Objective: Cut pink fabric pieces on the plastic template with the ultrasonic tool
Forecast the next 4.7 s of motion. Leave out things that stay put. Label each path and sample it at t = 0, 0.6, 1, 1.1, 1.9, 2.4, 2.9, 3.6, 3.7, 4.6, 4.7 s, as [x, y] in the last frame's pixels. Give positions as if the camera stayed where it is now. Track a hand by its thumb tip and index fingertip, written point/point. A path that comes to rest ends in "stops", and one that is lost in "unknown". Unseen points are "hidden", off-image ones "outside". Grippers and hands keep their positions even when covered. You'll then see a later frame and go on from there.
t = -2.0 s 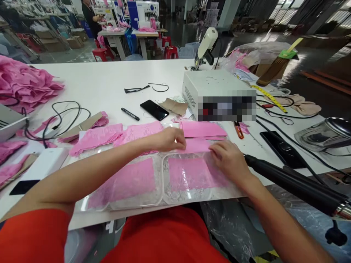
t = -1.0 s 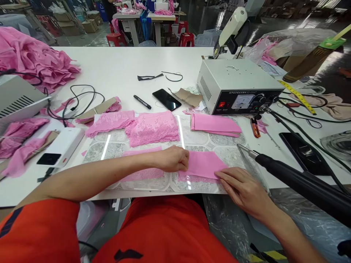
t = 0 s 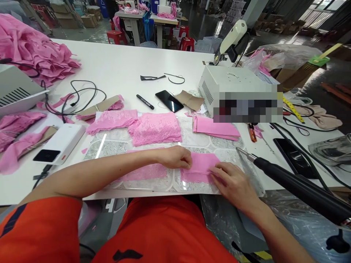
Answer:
black handheld ultrasonic tool: [302, 191] [302, 191] [302, 191] [302, 191] [302, 191] [302, 191] [302, 191] [302, 191] [302, 191] [302, 191] [311, 191]
plain pink fabric piece: [201, 164] [196, 166] [192, 168] [185, 167] [136, 171] [135, 171] [133, 169] [135, 167] [137, 166] [161, 166] [161, 166]
plain pink fabric piece: [201, 175] [200, 175] [210, 169] stops
left hand: [187, 167]/[186, 172] [186, 166]/[186, 170] [187, 158]/[188, 163] [185, 151]/[187, 157] [136, 163]/[140, 158] [129, 167]/[136, 162] [125, 167]/[131, 158] [123, 175]/[132, 166] [122, 174]/[131, 166] [205, 175]/[220, 172] [204, 176]/[220, 173]
right hand: [214, 174]/[210, 170] [206, 175]/[205, 166] [207, 154]/[200, 153] [193, 152]/[185, 152] [166, 165]/[168, 164] [165, 167]/[167, 165] [160, 152]/[164, 155] [164, 162]/[161, 161] [169, 159]/[165, 157] [272, 178]/[301, 172] [278, 176]/[308, 172]

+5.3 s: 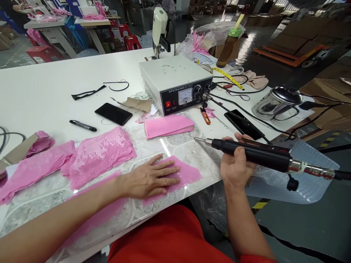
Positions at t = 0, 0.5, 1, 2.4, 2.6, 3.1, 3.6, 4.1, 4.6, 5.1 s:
black handheld ultrasonic tool: [262, 155] [289, 188] [285, 190] hidden hidden hidden hidden hidden hidden hidden
left hand: [167, 191]/[182, 182] [180, 191]/[194, 180] [180, 192]/[194, 182] [141, 198]/[153, 190] [145, 199]/[154, 189] [148, 199]/[155, 187] [148, 200]/[154, 187] [151, 199]/[155, 185] [151, 199]/[156, 184] [141, 198]/[147, 186]
right hand: [238, 146]/[244, 135] [288, 180]/[277, 173] [283, 189]/[268, 173] unknown

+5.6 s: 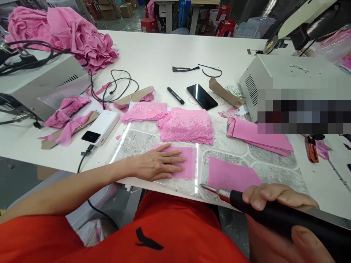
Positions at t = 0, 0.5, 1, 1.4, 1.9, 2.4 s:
black handheld ultrasonic tool: [299, 224] [285, 214] [278, 209] [263, 206] [267, 204] [269, 204]
left hand: [171, 177]/[184, 171] [162, 179]/[177, 169] [158, 178]/[171, 167] stops
right hand: [298, 230]/[284, 202] [277, 217]/[264, 192] [268, 210]/[257, 188] [254, 207]/[246, 186] [258, 204]/[249, 184] [259, 203]/[251, 184]

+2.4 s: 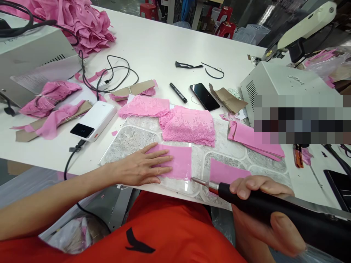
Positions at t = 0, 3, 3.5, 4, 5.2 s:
black handheld ultrasonic tool: [287, 214] hidden hidden [203, 196] [196, 184]
left hand: [159, 181]/[173, 171] [160, 152]/[163, 155] [130, 165]/[146, 171] [130, 167]/[146, 173] [128, 167]/[144, 172]

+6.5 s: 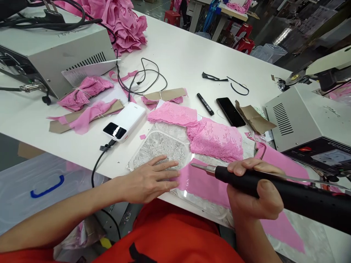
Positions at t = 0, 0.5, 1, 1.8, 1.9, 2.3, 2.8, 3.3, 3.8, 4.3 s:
black handheld ultrasonic tool: [282, 192] [274, 190] [264, 193] [256, 202] [255, 204] [335, 216] [312, 201] [329, 206] [336, 213] outside
left hand: [168, 188]/[179, 187] [165, 191]/[177, 188] [161, 194]/[173, 191] [160, 196]/[172, 193] [159, 196]/[173, 193] [176, 178]/[187, 177] [186, 179]/[196, 171] [187, 177]/[197, 172] [186, 178]/[198, 171] [185, 177]/[200, 171]
right hand: [259, 181]/[258, 170] [253, 180]/[251, 172] [248, 185]/[244, 175] [231, 192]/[228, 182] [233, 192]/[230, 182] [304, 195]/[300, 186] [285, 185]/[287, 176] [299, 188]/[300, 180] [305, 194]/[306, 186] [347, 208]/[347, 200]

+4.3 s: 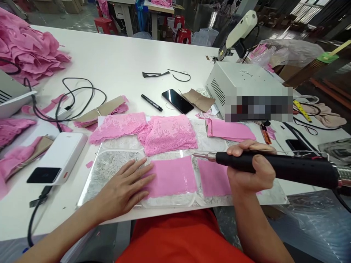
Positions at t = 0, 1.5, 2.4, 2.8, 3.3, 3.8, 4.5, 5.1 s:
black handheld ultrasonic tool: [274, 167] [282, 176] [290, 185] [292, 183] [309, 173] [323, 172] [289, 171] [303, 174]
left hand: [145, 189]/[157, 176] [172, 207]/[186, 197] [175, 209]/[185, 197] [175, 210]/[186, 198] [207, 189]/[209, 176] [206, 187]/[210, 174] [211, 191]/[210, 175] [210, 200]/[212, 185]
right hand: [252, 158]/[250, 151] [260, 169]/[255, 161] [269, 180]/[264, 170] [271, 177]/[266, 169] [283, 162]/[282, 154] [297, 164]/[296, 155] [263, 161]/[263, 153] [281, 167]/[274, 159]

